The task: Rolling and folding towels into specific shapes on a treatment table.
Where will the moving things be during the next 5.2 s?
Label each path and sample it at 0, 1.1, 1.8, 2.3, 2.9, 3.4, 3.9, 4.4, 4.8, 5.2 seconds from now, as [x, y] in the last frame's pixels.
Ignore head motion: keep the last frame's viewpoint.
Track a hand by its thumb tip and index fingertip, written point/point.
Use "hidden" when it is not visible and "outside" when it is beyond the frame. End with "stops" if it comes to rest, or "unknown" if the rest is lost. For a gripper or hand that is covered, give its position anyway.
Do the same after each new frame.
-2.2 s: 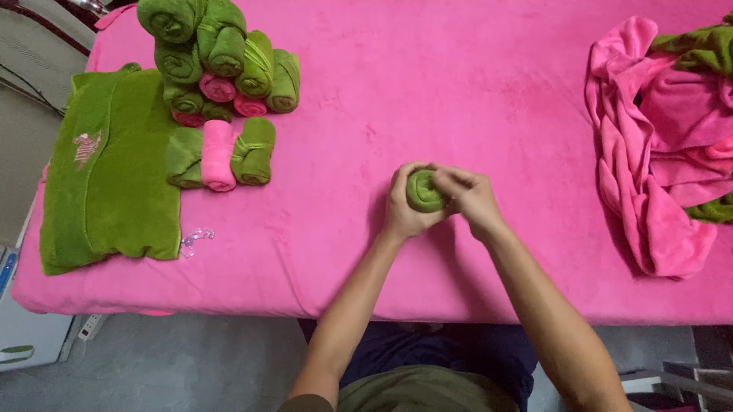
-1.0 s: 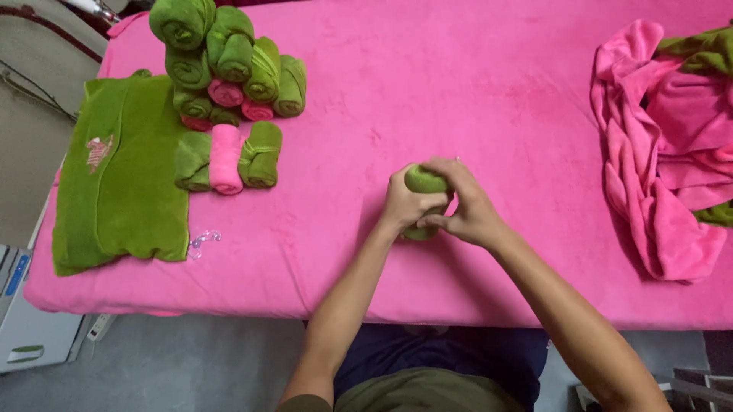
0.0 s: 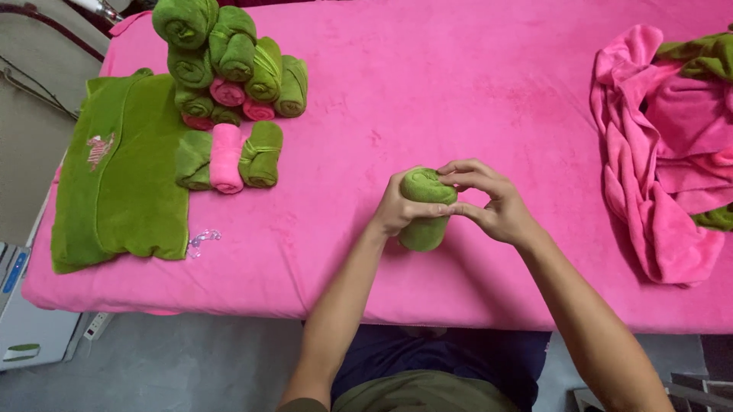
rolled green towel: [425, 208] [444, 221] [440, 188] [422, 183] [425, 186] [423, 186] [427, 189] stops
left hand: [457, 218]/[449, 189] [454, 213]/[448, 197] [414, 196]/[397, 168] [447, 197]/[425, 167] [419, 194]/[425, 185] [416, 186]/[418, 181] [425, 185]/[434, 182] [413, 195]/[417, 185] [431, 189]/[431, 179] [425, 198]/[438, 172]
right hand: [441, 210]/[439, 181] [439, 213]/[438, 179] [442, 219]/[459, 167] [436, 201]/[438, 162] [436, 188]/[432, 185] [434, 195]/[427, 193] [439, 193]/[434, 195] [430, 193]/[425, 196] [440, 188]/[438, 189] [442, 193]/[436, 187]

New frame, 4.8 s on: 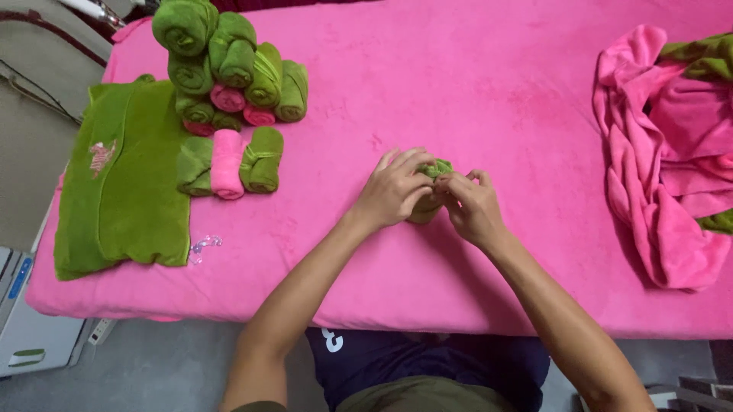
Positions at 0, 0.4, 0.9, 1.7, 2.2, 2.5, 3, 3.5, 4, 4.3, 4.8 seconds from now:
left hand: [431, 192]/[431, 182] [425, 201]/[437, 175] [418, 201]/[424, 184] [420, 188]/[416, 159] [429, 197]/[421, 167] [420, 184]/[418, 167] [418, 178]/[417, 164] [416, 189]/[418, 162] [416, 190]/[415, 165] [406, 186]/[410, 162] [420, 168]/[418, 159]
right hand: [440, 191]/[437, 191] [441, 196]/[435, 190] [441, 196]/[427, 190] [407, 205]/[429, 170] [405, 201]/[429, 177] [405, 200]/[427, 178] [409, 201]/[426, 173] [407, 200]/[432, 171] [403, 200]/[426, 173] [404, 200]/[428, 171] [404, 200]/[424, 166]

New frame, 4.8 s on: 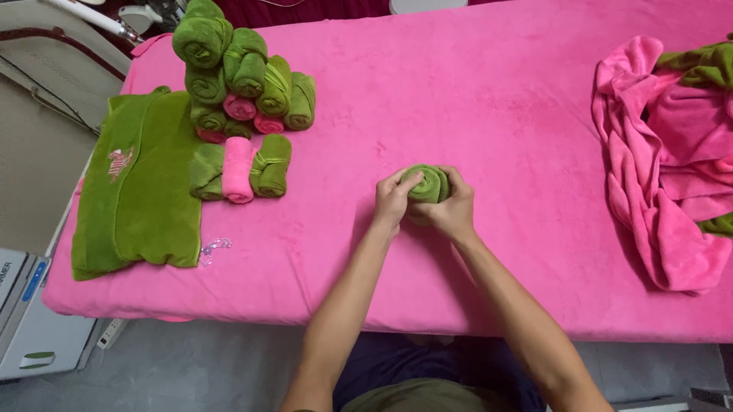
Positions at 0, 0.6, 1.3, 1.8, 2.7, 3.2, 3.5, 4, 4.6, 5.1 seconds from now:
rolled green towel: [425, 191] [422, 202] [431, 211] [433, 214] [435, 205] [439, 197] [425, 199] [426, 219] [306, 163] [310, 157]
left hand: [424, 173]/[422, 164] [429, 231]/[426, 181] [444, 238]/[435, 211] [457, 232]/[446, 212] [421, 197]/[412, 188] [456, 234]/[408, 160] [449, 230]/[419, 176] [430, 267]/[402, 213] [315, 187]/[297, 167] [340, 178]/[312, 166]
right hand: [408, 203]/[428, 170] [408, 208]/[426, 168] [408, 202]/[429, 165] [432, 196]/[441, 179] [457, 178]/[459, 180] [455, 173]/[431, 183] [435, 188]/[414, 196] [434, 197]/[445, 181] [445, 220]/[456, 196] [699, 166]/[721, 165]

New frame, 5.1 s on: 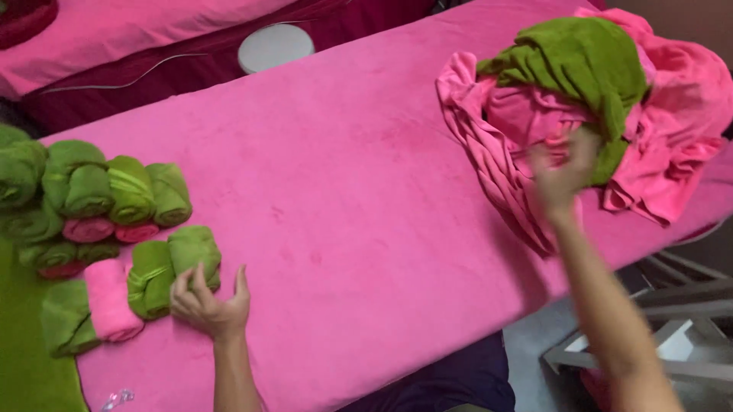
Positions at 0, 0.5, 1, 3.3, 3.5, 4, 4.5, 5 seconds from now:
rolled green towel: [196, 256] [196, 257] [190, 258] [178, 263] stops
unrolled green towel: [578, 66] hidden hidden hidden [474, 176] [460, 203] [393, 217] [369, 231]
left hand: [240, 263]/[201, 264] [240, 263]/[202, 260] [212, 269]/[199, 257] [284, 296]/[291, 276] [307, 265]/[288, 260] [288, 272]/[286, 272] [311, 308]/[304, 308] [304, 313]/[307, 307]

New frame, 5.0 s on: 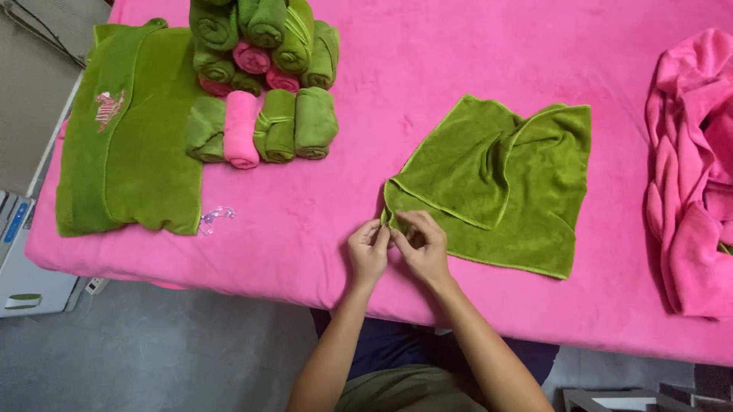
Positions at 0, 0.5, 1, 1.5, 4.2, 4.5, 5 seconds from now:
unrolled green towel: [498, 185] [500, 185] [496, 182] [492, 185] [549, 34] [479, 141] [469, 192]
left hand: [387, 227]/[392, 223] [387, 225]/[394, 220] [388, 223]/[390, 224] [380, 228]/[387, 232] [352, 32]/[361, 36] [358, 195]/[372, 200] [360, 265]/[365, 265]
right hand: [392, 230]/[396, 213] [392, 223]/[391, 216] [457, 236]/[448, 219] [517, 182]/[515, 179] outside [576, 236]/[566, 229] [568, 302]/[557, 298]

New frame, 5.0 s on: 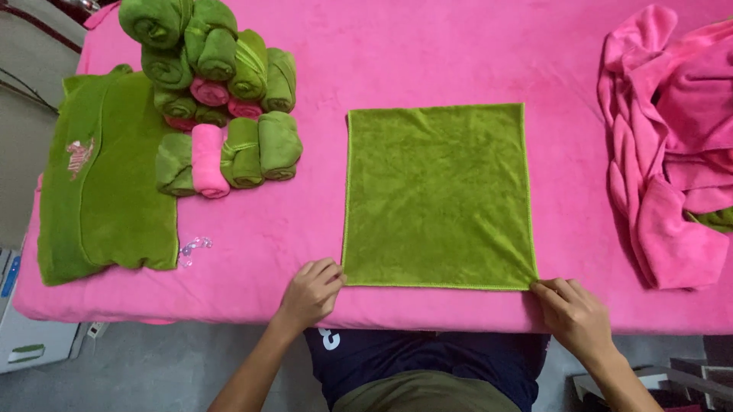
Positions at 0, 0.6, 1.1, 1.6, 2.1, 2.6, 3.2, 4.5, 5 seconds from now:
left hand: [339, 282]/[344, 282] [428, 221]/[415, 193] [378, 262]/[354, 227] [423, 177]/[414, 149] [377, 171]/[365, 144] [410, 130]/[390, 107] [387, 120]/[362, 101] [389, 124]/[374, 90] [392, 136]/[371, 112]
right hand: [545, 293]/[534, 291] [431, 228]/[433, 199] [500, 266]/[531, 234] [422, 178]/[437, 148] [497, 166]/[521, 140] [444, 129]/[464, 101] [412, 136]/[418, 107] [416, 168]/[436, 134] [426, 170]/[448, 138]

